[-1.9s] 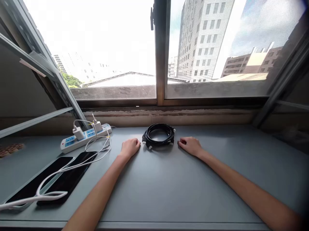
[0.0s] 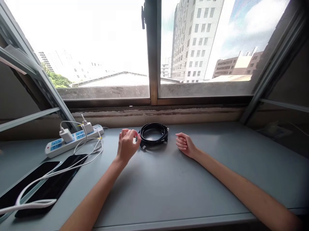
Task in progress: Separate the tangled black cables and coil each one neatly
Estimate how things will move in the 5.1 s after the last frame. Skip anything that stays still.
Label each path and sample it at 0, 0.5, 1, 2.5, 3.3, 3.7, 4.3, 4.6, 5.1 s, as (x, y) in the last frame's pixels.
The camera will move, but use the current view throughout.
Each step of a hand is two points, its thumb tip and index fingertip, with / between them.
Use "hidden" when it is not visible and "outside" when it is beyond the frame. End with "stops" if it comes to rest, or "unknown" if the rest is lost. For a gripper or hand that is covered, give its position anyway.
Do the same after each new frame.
black HDMI cable: (154, 132) (153, 132) (154, 132) (148, 139) (122, 133) (120, 133) (120, 132) stops
black HDMI cable: (154, 135) (153, 134) (154, 134) (147, 141) (121, 137) (119, 136) (119, 136) (119, 135) (112, 137)
black HDMI cable: (154, 137) (153, 137) (153, 137) (147, 144) (120, 139) (119, 139) (119, 138) (119, 138) (112, 139)
left hand: (138, 135)/(137, 138) (153, 146)/(152, 143) (153, 146)/(152, 143) (157, 153)/(152, 153) (132, 140)/(130, 138) (133, 137)/(129, 138) (132, 137)/(130, 138) (132, 139)/(129, 138) (129, 132)/(127, 133)
right hand: (177, 135)/(186, 141) (176, 135)/(185, 141) (176, 134)/(186, 141) (176, 140)/(184, 141) (176, 141)/(184, 143) (175, 137)/(185, 143) (173, 138)/(182, 142) stops

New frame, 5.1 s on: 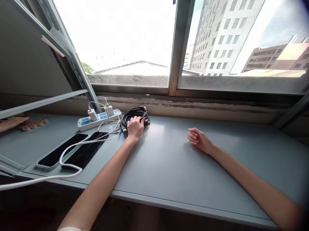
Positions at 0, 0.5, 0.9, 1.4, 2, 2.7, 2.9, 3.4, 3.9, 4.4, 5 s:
black HDMI cable: (135, 116) (114, 110) (111, 115) (135, 105) (159, 94) (181, 78) (182, 82) (197, 69) (192, 102) (192, 102) (192, 98)
left hand: (144, 118)/(143, 119) (121, 108)/(125, 112) (144, 80)/(148, 92) unknown
right hand: (188, 129)/(198, 136) (187, 129)/(194, 137) (186, 128)/(193, 137) (215, 59)/(190, 93) (189, 69)/(183, 77) (222, 57)/(212, 56) (193, 69)/(185, 66) (210, 61)/(200, 59) (180, 98)/(177, 95) (192, 80)/(187, 72) (196, 77)/(198, 79)

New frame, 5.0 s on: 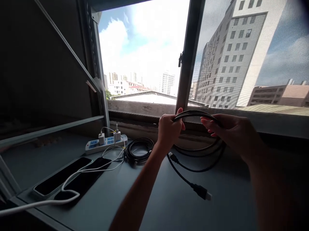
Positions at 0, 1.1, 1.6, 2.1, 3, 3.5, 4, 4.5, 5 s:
black HDMI cable: (197, 140) (209, 137) (204, 121) (191, 120) (209, 127) (196, 120) (200, 123) (192, 131) (198, 145)
left hand: (184, 112)/(185, 131) (202, 140)/(200, 153) (192, 124)/(196, 131) (172, 108)/(175, 113) (188, 118)/(187, 117) (176, 112)/(183, 112) (175, 114)/(181, 117) (172, 118)/(179, 122) (183, 127)/(186, 132)
right hand: (199, 123)/(202, 123) (198, 122)/(209, 136) (213, 107)/(222, 126) (190, 116)/(197, 108) (206, 113)/(200, 104) (195, 116)/(195, 121) (194, 122)/(202, 142) (189, 122)/(189, 127) (192, 124)/(189, 132)

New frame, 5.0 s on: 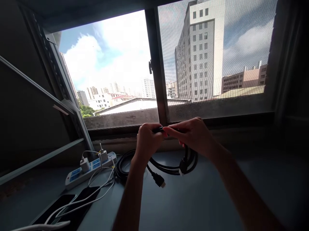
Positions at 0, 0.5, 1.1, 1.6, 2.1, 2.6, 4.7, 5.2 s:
black HDMI cable: (171, 151) (176, 144) (164, 143) (168, 161) (166, 165) stops
left hand: (162, 133)/(166, 137) (165, 129)/(165, 128) (158, 130)/(159, 135) (161, 155)/(160, 159) (162, 156)/(159, 158) (145, 133)/(147, 135) (147, 157)/(140, 155) (144, 154)/(136, 154)
right hand: (166, 130)/(168, 137) (170, 122)/(172, 125) (175, 147)/(171, 130) (178, 159)/(172, 151) (176, 159)/(174, 155) (174, 137)/(172, 137) unknown

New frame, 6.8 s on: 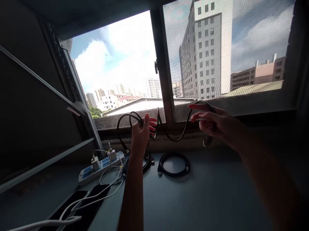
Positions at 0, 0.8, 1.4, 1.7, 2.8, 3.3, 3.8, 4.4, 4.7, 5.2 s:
black HDMI cable: (159, 125) (170, 123) (163, 136) (163, 138) (164, 134) (159, 134) (158, 132) (161, 131) (163, 128) (170, 126)
left hand: (150, 113)/(156, 121) (142, 113)/(150, 128) (132, 111)/(141, 127) (131, 110)/(141, 125) (125, 116)/(124, 124) (109, 121)/(106, 128) (113, 111)/(112, 131) (113, 109)/(114, 132) (125, 107)/(124, 131) (143, 109)/(144, 129)
right hand: (197, 116)/(190, 109) (219, 93)/(204, 114) (184, 112)/(174, 119) (176, 120)/(171, 128) (176, 128)/(177, 120) (192, 111)/(188, 113) (182, 127)/(177, 124) (179, 124)/(177, 123) (175, 123)/(170, 122) (180, 122)/(176, 121)

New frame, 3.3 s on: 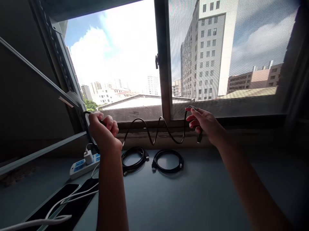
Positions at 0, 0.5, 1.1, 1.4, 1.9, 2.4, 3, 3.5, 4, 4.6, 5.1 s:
black HDMI cable: (155, 130) (155, 129) (158, 127) (160, 124) (168, 122) (175, 136) (183, 134) (179, 134) (174, 118) (182, 123) (168, 122)
left hand: (104, 114)/(101, 121) (108, 103)/(106, 124) (108, 101)/(108, 125) (121, 100)/(119, 125) (141, 103)/(141, 124) (169, 120)/(172, 144) (178, 128)/(165, 114) (165, 118)/(166, 131) (161, 115)/(152, 131) (172, 118)/(164, 132) (154, 114)/(147, 126)
right hand: (190, 109)/(186, 111) (179, 125)/(174, 122) (177, 121)/(175, 121) (173, 120)/(167, 119) (177, 119)/(174, 119) (166, 144)/(168, 139) (185, 123)/(178, 119) (184, 124)/(180, 123) (185, 113)/(181, 117) (191, 111)/(201, 125) (176, 121)/(176, 122)

